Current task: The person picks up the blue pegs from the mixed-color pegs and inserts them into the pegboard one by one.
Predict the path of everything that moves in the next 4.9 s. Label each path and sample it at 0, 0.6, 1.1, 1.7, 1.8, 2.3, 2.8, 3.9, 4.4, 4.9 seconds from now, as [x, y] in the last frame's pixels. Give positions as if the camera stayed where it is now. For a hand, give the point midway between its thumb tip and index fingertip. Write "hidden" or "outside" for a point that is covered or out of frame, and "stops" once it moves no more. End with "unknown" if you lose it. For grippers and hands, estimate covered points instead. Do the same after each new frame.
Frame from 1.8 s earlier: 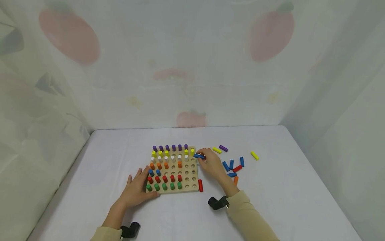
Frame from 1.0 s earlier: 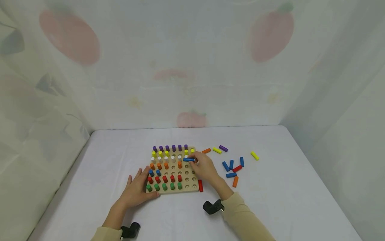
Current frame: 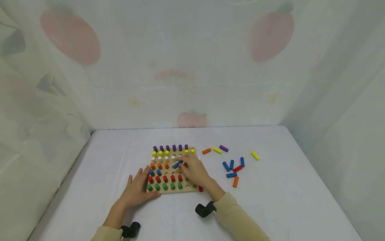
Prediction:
blue peg: [177, 165] [173, 166] [170, 169] [168, 171] stops
right hand: [173, 163] [169, 165] [166, 167] [161, 169] [161, 169] [161, 170] [161, 171] [162, 169] [169, 166] [179, 162]

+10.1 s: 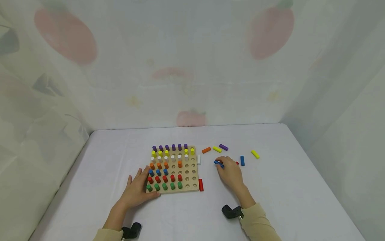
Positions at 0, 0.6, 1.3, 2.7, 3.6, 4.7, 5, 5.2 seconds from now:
blue peg: [218, 163] [214, 162] [207, 161] [190, 163] [184, 165] [175, 169] stops
right hand: [213, 163] [207, 163] [202, 161] [185, 161] [178, 164] [168, 169] stops

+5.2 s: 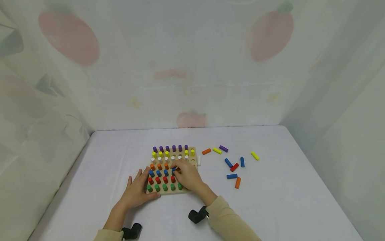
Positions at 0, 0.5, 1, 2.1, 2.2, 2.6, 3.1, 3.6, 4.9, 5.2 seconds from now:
right hand: [167, 171] [167, 172] [167, 171] [181, 167] [184, 168] [199, 167] [214, 167] [224, 169] [226, 177] [227, 177]

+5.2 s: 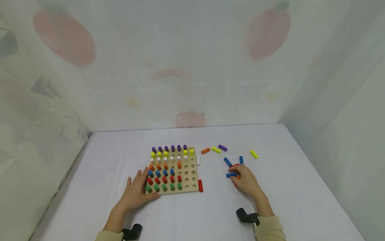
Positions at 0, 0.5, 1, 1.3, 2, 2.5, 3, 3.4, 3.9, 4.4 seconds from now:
blue peg: [232, 175] [231, 174] [232, 172] [232, 171] [225, 168] [214, 170] [205, 170] [200, 169] [195, 167] [189, 168]
right hand: [227, 176] [227, 176] [228, 174] [228, 173] [222, 170] [209, 171] [200, 171] [195, 170] [191, 168] [184, 168]

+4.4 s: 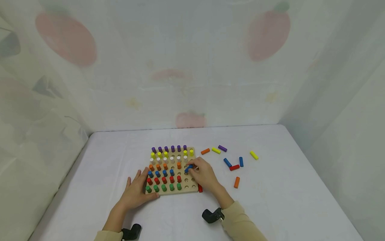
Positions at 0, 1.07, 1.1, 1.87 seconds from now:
blue peg: [189, 169] [181, 170] [181, 170] hidden
right hand: [183, 168] [176, 170] [176, 170] unknown

